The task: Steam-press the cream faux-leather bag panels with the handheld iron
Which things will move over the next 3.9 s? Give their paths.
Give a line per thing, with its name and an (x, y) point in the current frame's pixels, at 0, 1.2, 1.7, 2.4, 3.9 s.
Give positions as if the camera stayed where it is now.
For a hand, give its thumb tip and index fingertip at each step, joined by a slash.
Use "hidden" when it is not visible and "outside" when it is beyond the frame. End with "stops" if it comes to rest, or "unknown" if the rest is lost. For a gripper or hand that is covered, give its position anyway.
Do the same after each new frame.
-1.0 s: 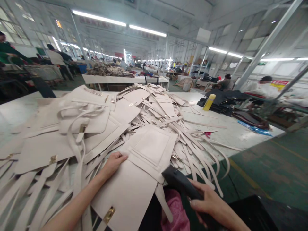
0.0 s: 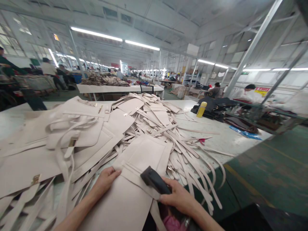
black handheld iron with hose: (158, 182) (182, 168) (176, 158) (169, 155) (156, 147)
cream bag panel with gold clasp: (132, 180) (122, 183) (122, 183) (121, 184) (146, 170)
left hand: (123, 171)/(122, 175) (154, 212)/(162, 183) unknown
right hand: (165, 201)/(155, 183) (183, 178)/(179, 165) (176, 161)/(176, 160) (168, 157)/(167, 156) (153, 149)/(150, 142)

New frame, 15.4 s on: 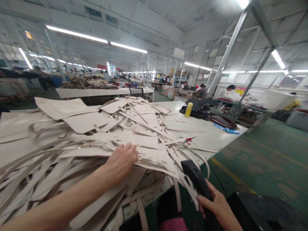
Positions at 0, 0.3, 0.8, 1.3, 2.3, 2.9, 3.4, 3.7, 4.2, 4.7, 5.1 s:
black handheld iron with hose: (198, 182) (193, 190) (180, 194) (165, 197) (185, 181) (155, 193) (144, 180) (173, 185) (185, 185) (214, 197) (199, 192)
cream bag panel with zipper and straps: (132, 154) (131, 177) (133, 182) (127, 195) (145, 202) (133, 211) (127, 211) (132, 212) (139, 190) (132, 167) (128, 154)
left hand: (133, 161)/(136, 161) (130, 203)/(141, 184) (121, 188)/(127, 184) (127, 186)/(124, 188) (147, 197)/(160, 188) (155, 228)/(158, 228) (147, 214)/(156, 208) (136, 187)/(138, 169) (136, 173)/(134, 175) unknown
right hand: (197, 194)/(199, 177) (197, 215)/(196, 185) unknown

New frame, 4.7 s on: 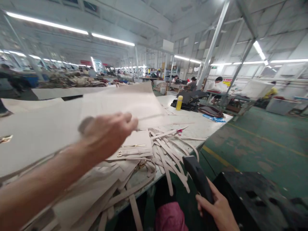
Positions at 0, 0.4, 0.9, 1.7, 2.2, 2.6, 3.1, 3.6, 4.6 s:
black handheld iron with hose: (198, 179) (185, 177) (166, 158) (118, 177) (115, 178) (135, 181) (126, 177) (130, 176) (139, 162)
cream bag panel with zipper and straps: (120, 163) (116, 152) (115, 153) (116, 154) (118, 156) (118, 154) (119, 155) (118, 155) (113, 174)
right hand: (196, 194)/(201, 177) (185, 195)/(186, 174) (164, 163)/(164, 159) (124, 193)/(116, 175) (119, 196)/(113, 173) (140, 200)/(134, 174) (131, 194)/(126, 169) (134, 194)/(128, 173) (140, 175)/(136, 159)

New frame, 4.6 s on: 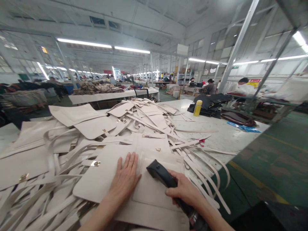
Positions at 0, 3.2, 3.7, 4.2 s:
cream bag panel with zipper and straps: (135, 183) (139, 168) (139, 168) (145, 183)

